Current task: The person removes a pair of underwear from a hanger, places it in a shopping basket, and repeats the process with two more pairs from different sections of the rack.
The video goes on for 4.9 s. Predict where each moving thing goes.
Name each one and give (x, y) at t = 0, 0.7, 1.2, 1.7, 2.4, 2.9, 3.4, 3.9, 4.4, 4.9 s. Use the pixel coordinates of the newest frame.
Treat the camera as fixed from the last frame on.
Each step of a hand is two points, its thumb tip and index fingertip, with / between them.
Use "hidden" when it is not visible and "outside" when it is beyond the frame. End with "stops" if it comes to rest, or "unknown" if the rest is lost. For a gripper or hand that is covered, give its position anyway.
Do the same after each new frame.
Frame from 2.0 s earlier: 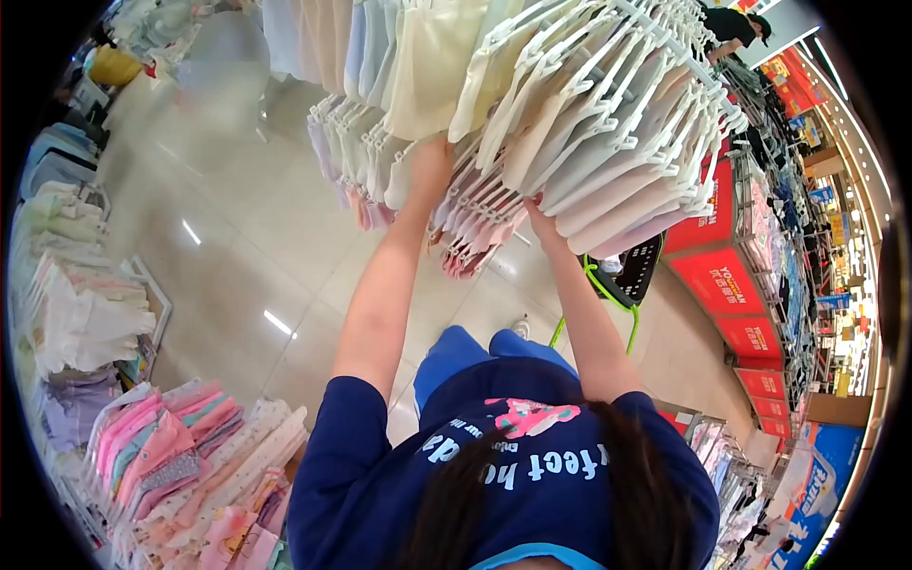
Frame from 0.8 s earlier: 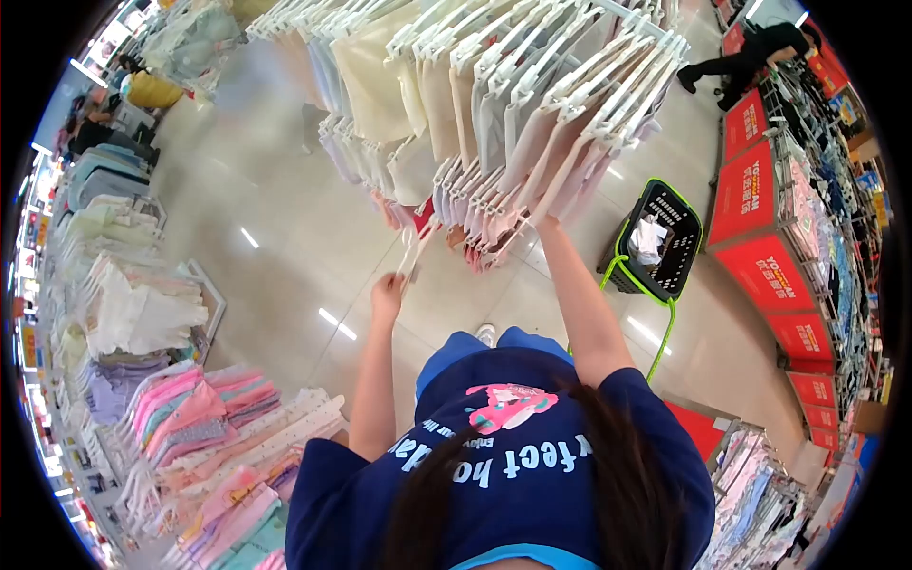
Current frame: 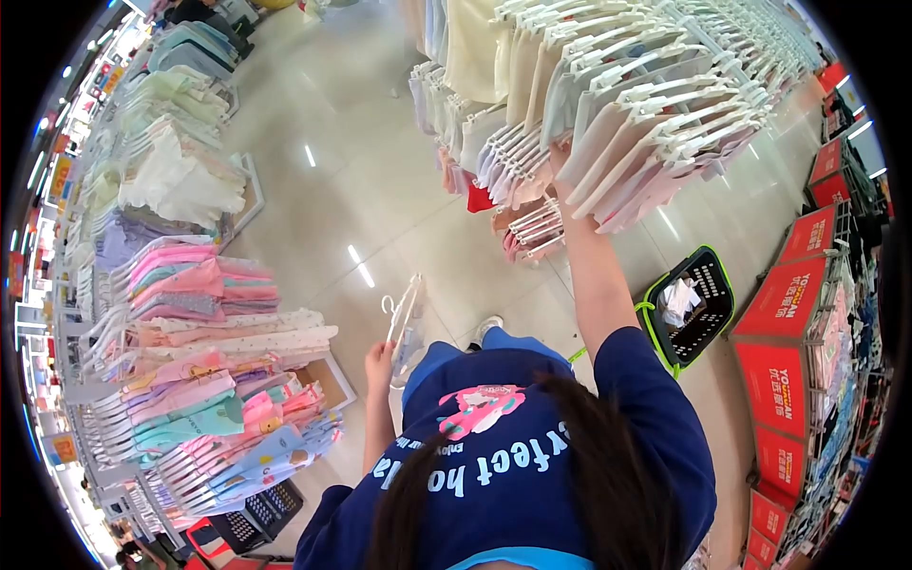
cream underwear with tags: (409, 331) (400, 328) (537, 331) (571, 349) (589, 325) (612, 348) (590, 348) (569, 389) (657, 356) (631, 322)
white plastic clip hanger: (402, 306) (410, 289) (461, 297) (530, 241) (517, 279) (535, 282) (542, 309) (597, 371) (653, 346) (614, 324)
left hand: (388, 344)/(394, 344) (386, 323)/(389, 324) (381, 345)/(396, 345) (438, 287)/(455, 296) (417, 338)/(431, 337) (426, 343)/(444, 346) (451, 353)/(465, 355) (550, 379)/(545, 373) (604, 361)/(597, 358) (553, 293)/(549, 279)
right hand: (557, 143)/(564, 137) (559, 169)/(564, 162) (565, 272)/(547, 256) (600, 321)/(568, 302) (680, 360)/(660, 358) (522, 462)/(510, 408) (528, 451)/(518, 423) (606, 376)/(598, 351) (654, 340)/(635, 334) (624, 318)/(602, 315)

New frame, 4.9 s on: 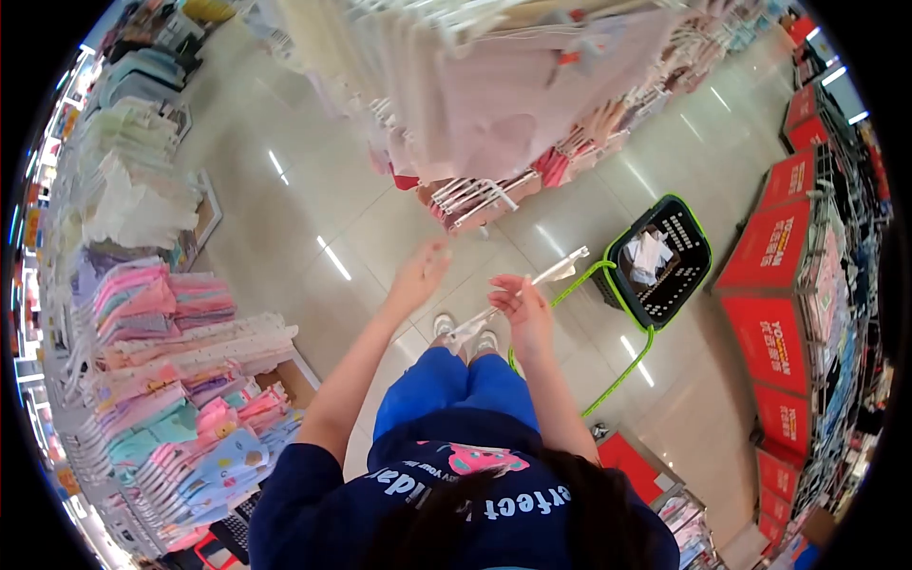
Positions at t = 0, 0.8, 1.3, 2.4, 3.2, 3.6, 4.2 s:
cream underwear with tags: (542, 285) (454, 256) (440, 211) (457, 200) (458, 240) (408, 335) (374, 400)
white plastic clip hanger: (519, 289) (478, 254) hidden hidden (461, 234) (441, 295) (405, 364)
peach underwear on hanger: hidden (454, 134) (451, 146) (441, 152) (440, 164) stops
left hand: (447, 261)/(443, 246) (395, 133)/(396, 140) (392, 130)/(399, 132) (387, 127)/(390, 143) (440, 306)/(435, 272) (384, 341)/(388, 326) (328, 391)/(344, 371)
right hand: (530, 281)/(502, 280) (504, 239)/(492, 246) (476, 157)/(480, 159) (494, 117)/(492, 112) (457, 235)/(441, 240) (417, 313)/(410, 282) (447, 360)/(467, 320)

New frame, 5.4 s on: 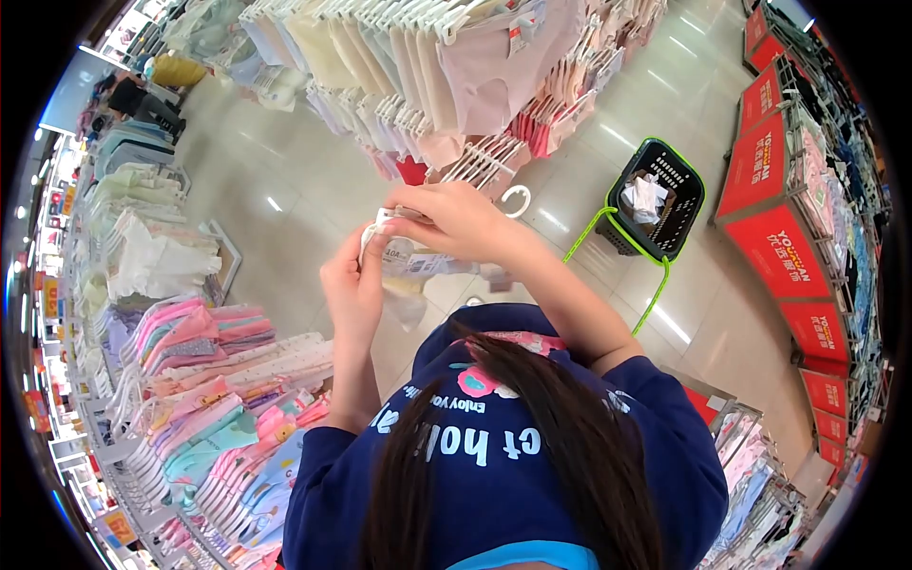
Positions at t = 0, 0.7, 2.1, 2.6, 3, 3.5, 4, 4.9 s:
cream underwear with tags: (416, 266) (430, 239) (542, 268) (511, 301) (503, 294) (443, 298) (379, 308) (390, 293)
white plastic clip hanger: (499, 214) (508, 143) (458, 252) (404, 260) (419, 258) (484, 222) (492, 113) hidden
left hand: (380, 234)/(384, 224) (358, 229)/(373, 227) (543, 253)/(550, 241) (499, 263)/(508, 258) (505, 265)/(514, 261) (432, 287)/(434, 280) (378, 307)/(381, 303) (389, 286)/(390, 283)
right hand: (394, 229)/(397, 208) (382, 176)/(391, 171) (346, 333)/(348, 311) (555, 257)/(563, 220) (527, 268)/(515, 258) (523, 190)/(517, 197) (528, 111)/(531, 109) (574, 104)/(570, 102)

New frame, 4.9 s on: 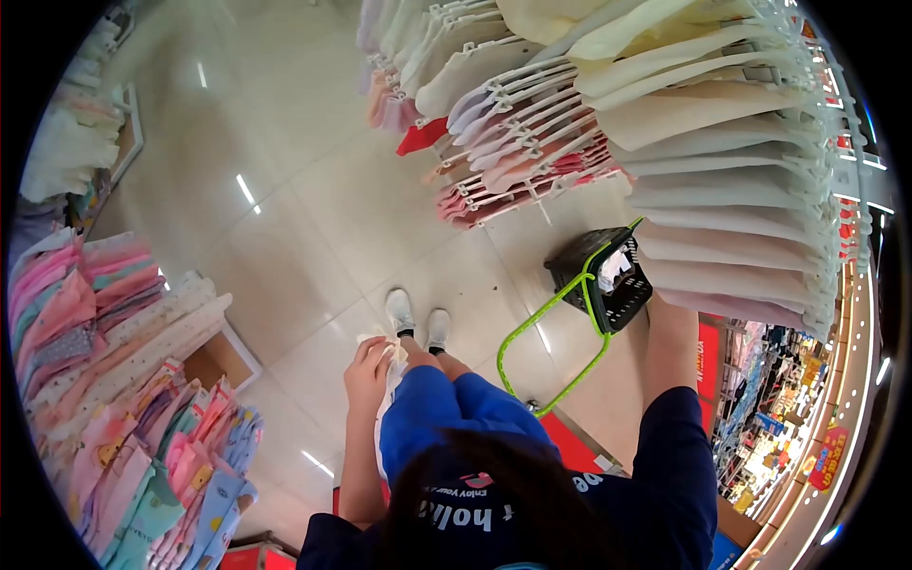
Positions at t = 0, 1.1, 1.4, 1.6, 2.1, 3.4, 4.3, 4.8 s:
cream underwear with tags: (389, 363) (391, 398) (501, 441) (566, 509) (624, 520) (601, 495) (580, 467) (614, 514)
left hand: (389, 352)/(390, 347) (391, 396)/(394, 389) (487, 466)/(499, 456) (566, 500)/(576, 492) outside/(639, 566) (599, 508)/(607, 485) (623, 508)/(641, 482) (623, 523)/(641, 496)
right hand: (671, 221)/(663, 209) (659, 212)/(652, 198) (533, 363)/(526, 316) (539, 484)/(559, 445) (640, 470)/(605, 452) (690, 426)/(661, 429) (629, 401)/(606, 399) (696, 459)/(694, 425)

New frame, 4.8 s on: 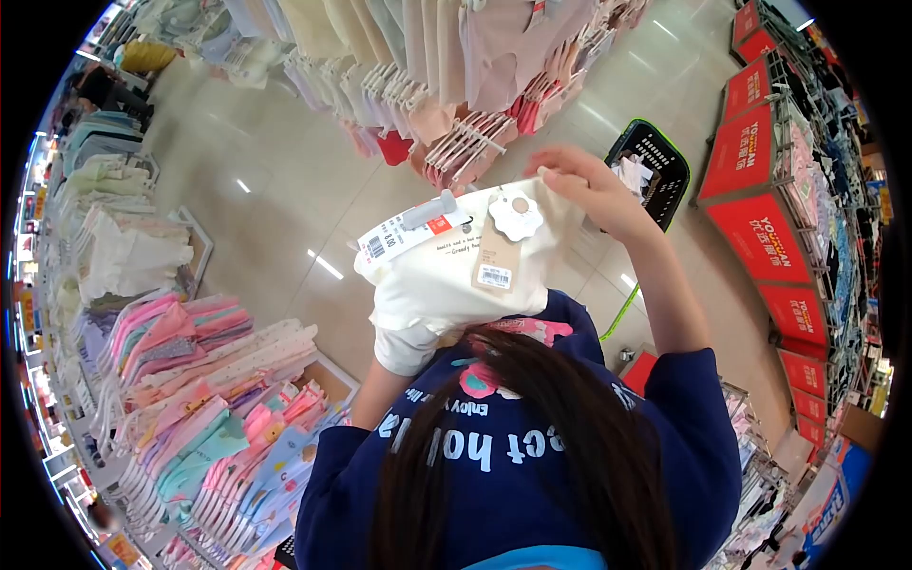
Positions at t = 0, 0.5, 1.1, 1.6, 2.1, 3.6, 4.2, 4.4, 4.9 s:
cream underwear with tags: (459, 264) (446, 284) (477, 299) (492, 297) (487, 293) (452, 218) (491, 212) (499, 217) (521, 203)
left hand: (482, 277)/(474, 232) (480, 284)/(471, 237) (502, 291)/(494, 241) (508, 291)/(500, 240) (496, 288)/(489, 233) (380, 249)/(396, 187) (548, 240)/(524, 173) (558, 283)/(565, 219) (448, 258)/(460, 238)
right hand: (546, 181)/(532, 159) (496, 297)/(471, 215) (510, 246)/(490, 215) (529, 238)/(510, 221) (521, 230)/(498, 183) (529, 144)/(503, 134) (523, 173)/(478, 149) (534, 190)/(500, 161) (578, 184)/(548, 157)

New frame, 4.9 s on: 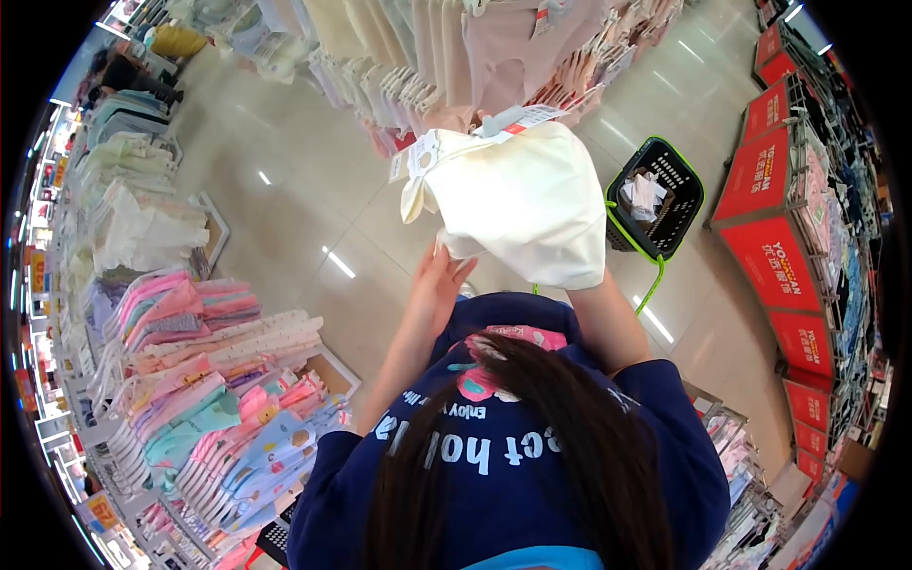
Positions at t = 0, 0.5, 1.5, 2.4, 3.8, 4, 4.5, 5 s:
cream underwear with tags: (513, 199) (526, 199) (434, 236) (436, 211) (550, 200) (551, 205) (540, 207) (509, 223)
left hand: (441, 249)/(455, 232) (398, 234)/(396, 218) (343, 215)/(375, 193) (457, 213)/(459, 217) (474, 285)/(491, 280) (482, 295)/(497, 295) (449, 285)/(466, 284) (486, 272)/(468, 251)
right hand: (568, 182)/(542, 156) (585, 162)/(559, 140) (540, 182)/(535, 178) (473, 236)/(448, 214) (672, 156)/(582, 104) (677, 170)/(583, 108) (572, 213)/(565, 123) (507, 198)/(463, 164)

